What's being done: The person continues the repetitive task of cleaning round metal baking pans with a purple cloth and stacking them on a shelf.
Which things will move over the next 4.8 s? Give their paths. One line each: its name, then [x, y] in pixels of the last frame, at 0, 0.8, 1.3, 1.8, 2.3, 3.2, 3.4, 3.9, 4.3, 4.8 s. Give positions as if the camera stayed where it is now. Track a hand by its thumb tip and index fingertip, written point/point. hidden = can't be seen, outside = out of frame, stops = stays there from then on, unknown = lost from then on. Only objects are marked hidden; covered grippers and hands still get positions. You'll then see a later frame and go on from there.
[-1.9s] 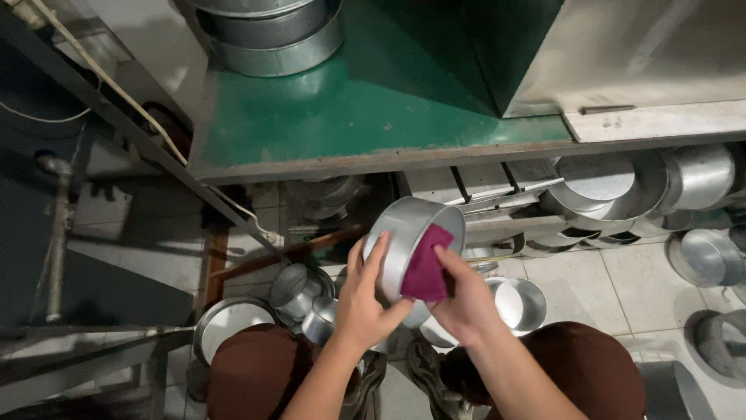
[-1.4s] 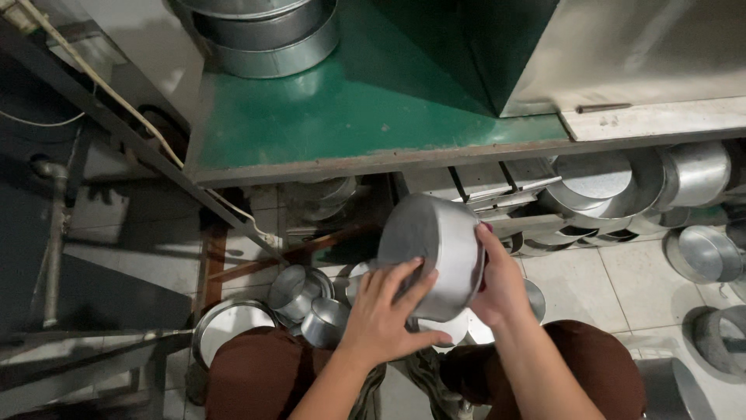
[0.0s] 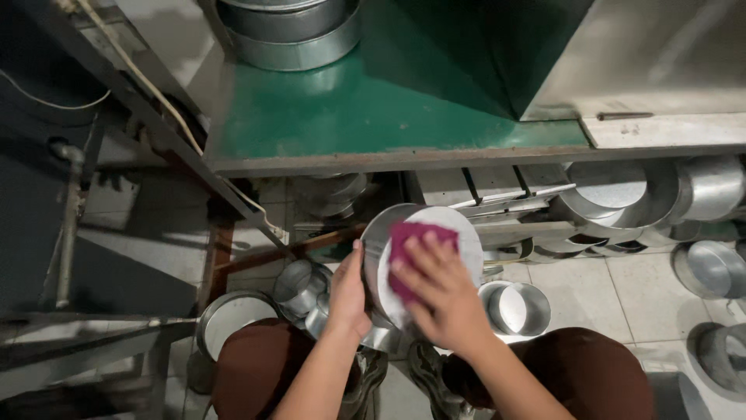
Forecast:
large round metal baking pan: [420, 264] [409, 250] [416, 251] [424, 254] [425, 251] [382, 60] outside outside outside outside
purple cloth: [420, 254] [407, 264] [406, 269] [441, 256] [496, 228] [469, 111] outside outside outside outside
left hand: [356, 240]/[379, 247] [341, 238]/[367, 241] [344, 245]/[374, 249] [371, 252]/[386, 269] [430, 315]/[381, 312] [322, 131]/outside outside outside outside outside
right hand: [404, 299]/[397, 266] [397, 305]/[390, 266] [398, 304]/[393, 268] [433, 289]/[444, 255] [484, 232]/[460, 223] [495, 14]/[483, 14] outside outside outside outside

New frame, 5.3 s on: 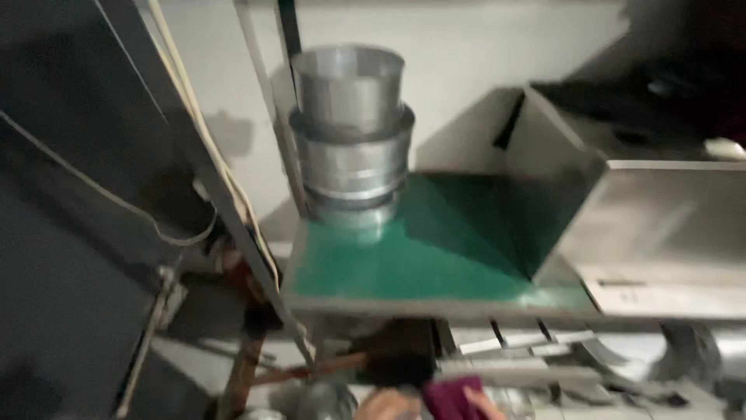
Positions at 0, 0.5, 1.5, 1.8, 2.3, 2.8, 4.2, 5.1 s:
purple cloth: [455, 399] outside [522, 396] [506, 392] [509, 394] [504, 396] [437, 416] [446, 416]
small round metal baking pan: outside outside outside outside outside outside [418, 404] [424, 410]
left hand: [420, 412]/[422, 401] outside/[435, 407] outside outside outside outside/[424, 402] [381, 387]/[390, 390] [376, 386]/[392, 385]
right hand: [466, 391]/[451, 386] [468, 408]/[458, 407] [527, 390]/[520, 374] [505, 385]/[506, 380] [509, 381]/[511, 378] [507, 381]/[505, 382] outside/[433, 408] outside/[440, 404]

